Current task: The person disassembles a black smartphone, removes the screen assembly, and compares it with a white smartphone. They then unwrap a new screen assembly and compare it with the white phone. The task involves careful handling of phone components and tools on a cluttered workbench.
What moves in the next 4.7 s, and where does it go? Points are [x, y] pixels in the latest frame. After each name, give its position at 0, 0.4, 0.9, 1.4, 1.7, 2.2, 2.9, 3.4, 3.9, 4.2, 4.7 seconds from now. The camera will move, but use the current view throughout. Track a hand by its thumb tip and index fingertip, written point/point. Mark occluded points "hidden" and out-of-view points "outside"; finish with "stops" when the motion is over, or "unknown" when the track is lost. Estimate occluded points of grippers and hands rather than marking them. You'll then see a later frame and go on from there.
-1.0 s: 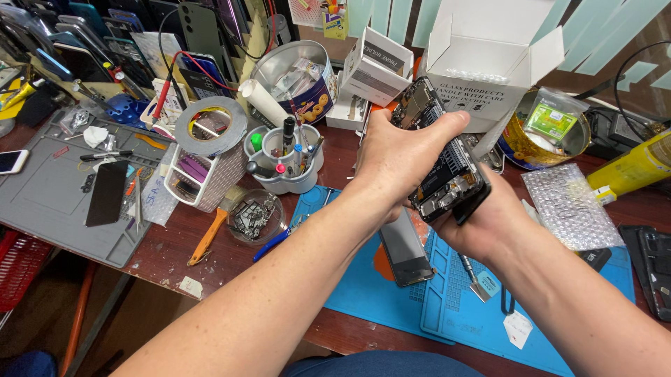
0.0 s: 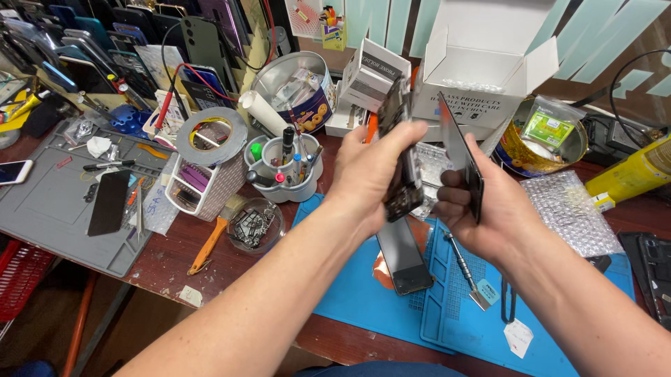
opened phone body with exposed battery: [401, 152] [349, 248] [347, 267] stops
black screen assembly with blue label: [460, 157] [500, 194] [577, 237] [615, 226] [602, 191] [619, 89] [540, 97] [425, 209] [406, 155] stops
clear bubble wrap sleeve: [568, 213] [568, 213] [568, 213] [578, 201] [549, 176] [448, 138] [479, 202] [427, 206] [408, 151] stops
wrapped packet with black handwriting: hidden hidden hidden hidden hidden hidden hidden hidden [512, 48] [474, 50] [498, 47]
left hand: [417, 129]/[399, 127] [366, 256]/[336, 216] [365, 265]/[342, 216] [482, 210]/[468, 209] [511, 176]/[514, 181] [436, 139]/[440, 135] [466, 208]/[470, 206] [425, 197]/[436, 195] [388, 149]/[391, 149] [396, 148]/[400, 150] [392, 154]/[393, 161]
right hand: [472, 138]/[457, 168] [517, 184]/[503, 186] [588, 228]/[584, 233] [624, 218]/[619, 219] [631, 182]/[622, 184] [653, 72]/[647, 73] [563, 93]/[556, 86] [461, 159]/[449, 151] [539, 37]/[537, 48] [475, 96]/[469, 42] [489, 73]/[497, 73]

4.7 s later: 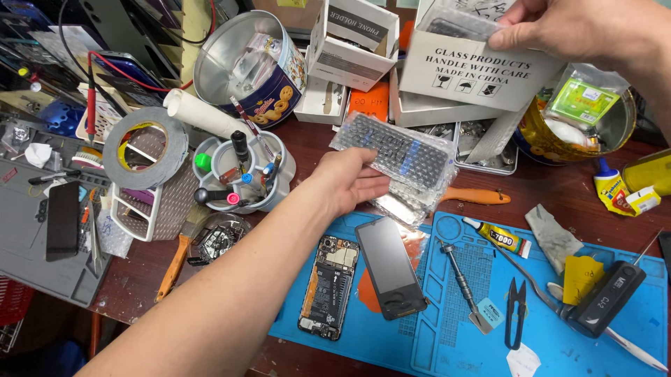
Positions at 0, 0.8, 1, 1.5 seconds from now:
black screen assembly with blue label: [395, 152] [384, 159] [380, 161] [366, 170]
clear bubble wrap sleeve: [395, 152] [384, 159] [380, 161] [366, 170]
bubble-wrapped screen with red writing: [461, 25] [568, 43] [512, 143] [451, 176]
left hand: [372, 154]/[376, 159] [420, 81]/[454, 102] [429, 124]/[447, 121] [398, 218]/[417, 195]
right hand: [493, 42]/[504, 40] [562, 0]/[548, 1] [555, 38]/[542, 22] [571, 144]/[545, 131]

